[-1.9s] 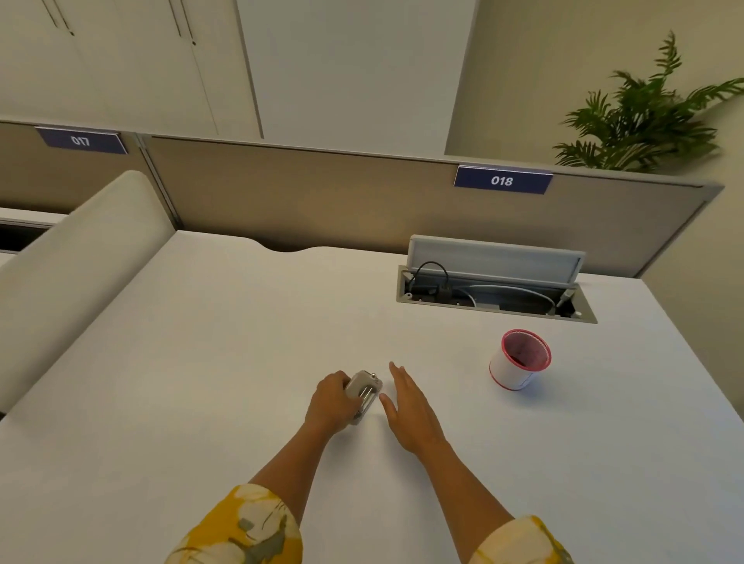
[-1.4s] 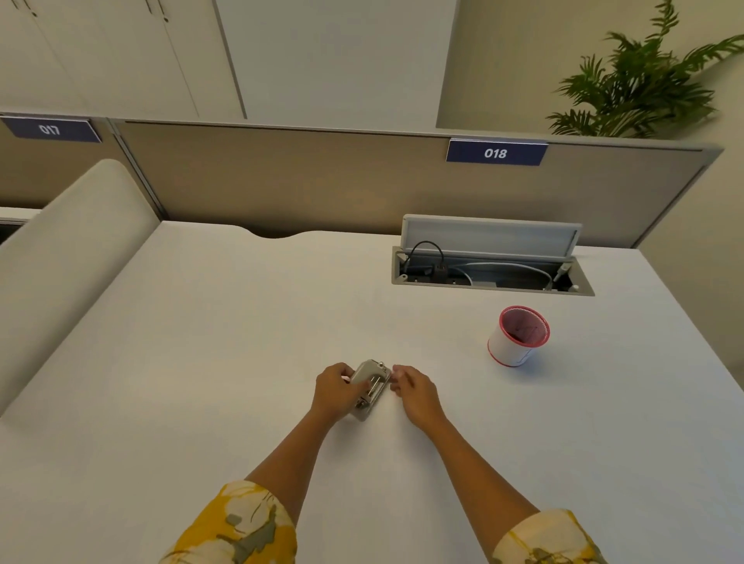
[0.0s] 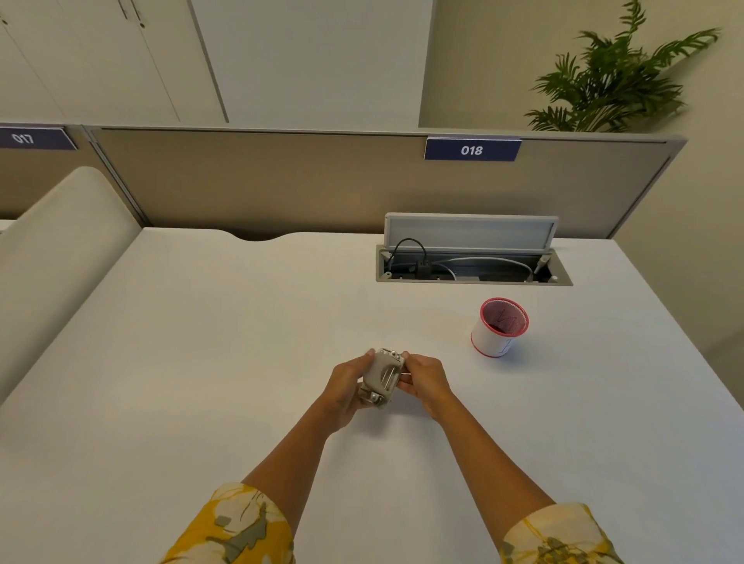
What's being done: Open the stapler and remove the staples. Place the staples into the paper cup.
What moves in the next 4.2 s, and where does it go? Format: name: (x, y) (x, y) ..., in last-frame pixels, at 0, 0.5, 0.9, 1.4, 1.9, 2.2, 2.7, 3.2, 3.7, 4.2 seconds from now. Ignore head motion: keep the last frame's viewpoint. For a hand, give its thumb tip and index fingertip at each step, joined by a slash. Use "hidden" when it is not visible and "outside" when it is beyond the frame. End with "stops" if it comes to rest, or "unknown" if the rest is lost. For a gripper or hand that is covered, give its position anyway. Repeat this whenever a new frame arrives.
grey metal stapler (hole punch) body: (382, 376) (386, 373) (384, 364) (393, 351) (397, 347) (399, 351) (421, 346) (431, 361) (426, 390) (437, 399)
clear plastic tray: hidden hidden hidden hidden hidden (387, 348) (389, 360) (377, 352) (385, 350) (408, 347)
left hand: (376, 355)/(388, 364) (372, 362)/(394, 364) (374, 357)/(397, 360) (389, 352)/(402, 351) (391, 353)/(406, 350) (387, 356)/(410, 354) (376, 358)/(394, 354) (364, 355)/(378, 350) (370, 351)/(385, 345) (393, 346)/(410, 342)
right hand: (404, 355)/(393, 362) (388, 340)/(398, 357) (375, 349)/(396, 360) (379, 344)/(392, 335) (387, 341)/(396, 329) (403, 329)/(402, 322) (434, 329)/(424, 323) (440, 353)/(432, 343) (434, 374)/(428, 369) (458, 363)/(452, 357)

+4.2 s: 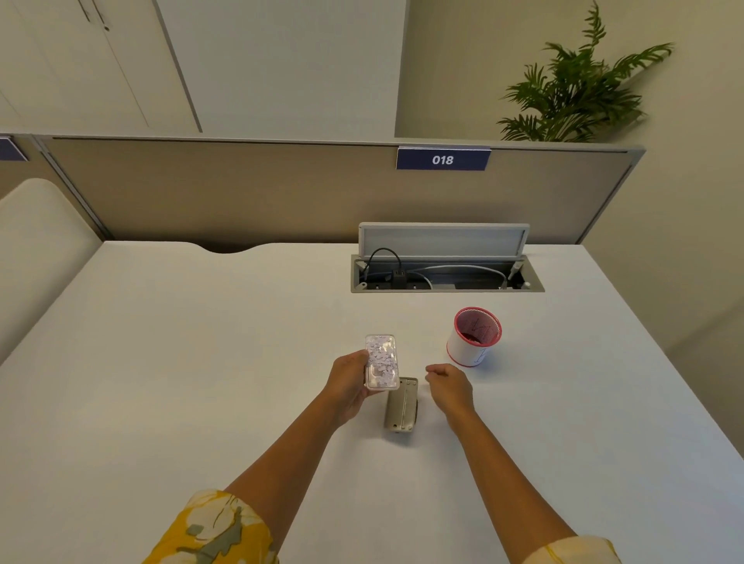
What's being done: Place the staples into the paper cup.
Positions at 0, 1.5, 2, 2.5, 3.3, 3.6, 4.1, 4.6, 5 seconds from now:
clear plastic tray: (381, 362) (497, 329) (482, 325) (476, 326) (478, 326) (481, 324) (492, 327) (497, 315) (432, 322)
left hand: (366, 361)/(384, 356) (462, 335)/(456, 314) (465, 356)/(463, 326) (465, 357)/(467, 328) (467, 359)/(468, 329) (467, 359)/(468, 330) (467, 360)/(468, 330) (476, 357)/(465, 329) (428, 321)/(426, 322)
right hand: (433, 375)/(427, 368) (527, 321)/(530, 322) (488, 309)/(495, 302) (480, 335)/(484, 317) (485, 333)/(491, 321) (493, 323)/(498, 313) (520, 321)/(527, 315) (528, 322)/(536, 317) (454, 340)/(458, 337)

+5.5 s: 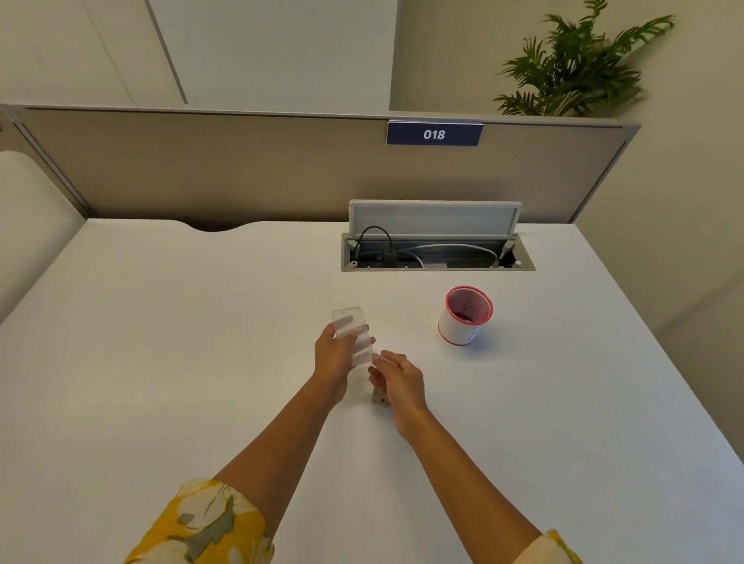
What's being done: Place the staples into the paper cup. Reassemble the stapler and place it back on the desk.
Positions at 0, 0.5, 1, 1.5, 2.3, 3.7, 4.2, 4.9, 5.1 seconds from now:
grey metal stapler (hole punch) body: (380, 395) (389, 377) (385, 371) (367, 359) (353, 359) (352, 375) (354, 373) stops
clear plastic tray: (352, 335) (321, 360) (331, 374) (346, 362) hidden hidden hidden hidden hidden
left hand: (354, 331)/(352, 320) (324, 359)/(322, 343) (332, 372)/(333, 356) (353, 361)/(361, 344) (338, 354)/(366, 349) (334, 357)/(365, 357) (333, 361)/(365, 355) (343, 361)/(370, 355) (363, 367)/(372, 352)
right hand: (381, 356)/(385, 353) (373, 387)/(399, 390) (383, 383)/(391, 376) (367, 374)/(370, 354) (351, 391)/(350, 357) (358, 370)/(360, 374) (354, 368)/(356, 374) (359, 365)/(363, 370) (359, 370)/(365, 368)

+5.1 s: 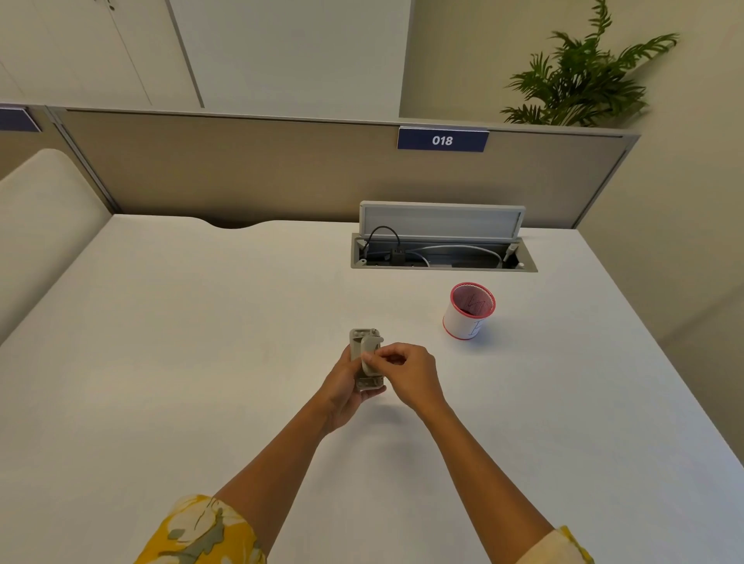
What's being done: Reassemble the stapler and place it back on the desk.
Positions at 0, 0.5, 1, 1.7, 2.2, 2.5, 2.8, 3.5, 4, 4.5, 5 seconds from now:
grey metal stapler (hole punch) body: (367, 358) (374, 371) (375, 373) (356, 353) (363, 357) (368, 354) (360, 347) (360, 342) (364, 342) (349, 339) (319, 315)
left hand: (371, 352)/(380, 339) (376, 375)/(385, 352) (376, 370)/(388, 363) (359, 358)/(352, 343) (361, 364)/(359, 346) (364, 370)/(363, 349) (359, 364)/(356, 344) (361, 358)/(353, 339) (373, 363)/(359, 342) (354, 359)/(340, 336) (304, 325)/(296, 318)
right hand: (367, 353)/(373, 352) (391, 345)/(388, 339) (391, 349)/(385, 343) (384, 367)/(379, 363) (392, 364)/(387, 359) (396, 343)/(389, 341) (384, 350)/(384, 345) (386, 347)/(389, 341) (379, 351)/(383, 337) (358, 352)/(373, 332) (331, 321)/(343, 304)

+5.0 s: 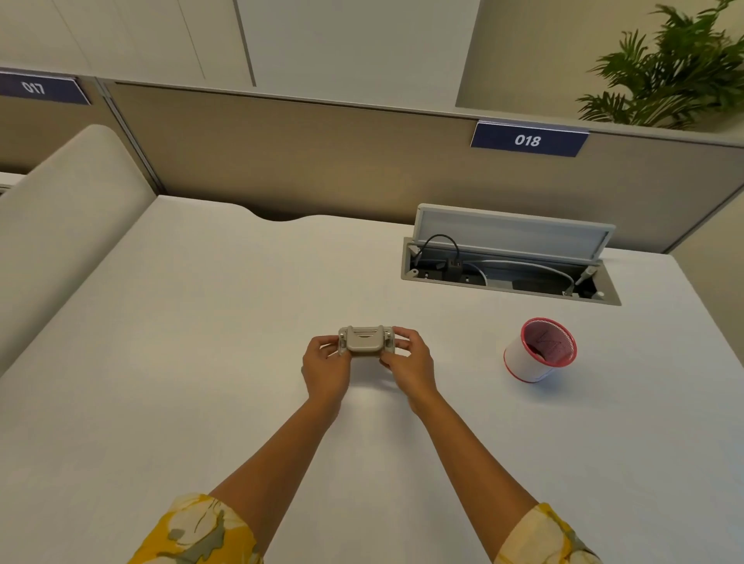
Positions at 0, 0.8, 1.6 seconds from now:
grey metal stapler (hole punch) body: (366, 340) (348, 289) (352, 287)
left hand: (349, 349)/(340, 340) (327, 293)/(329, 282) (343, 303)/(327, 283)
right hand: (379, 349)/(393, 328) (369, 304)/(368, 286) (376, 306)/(384, 285)

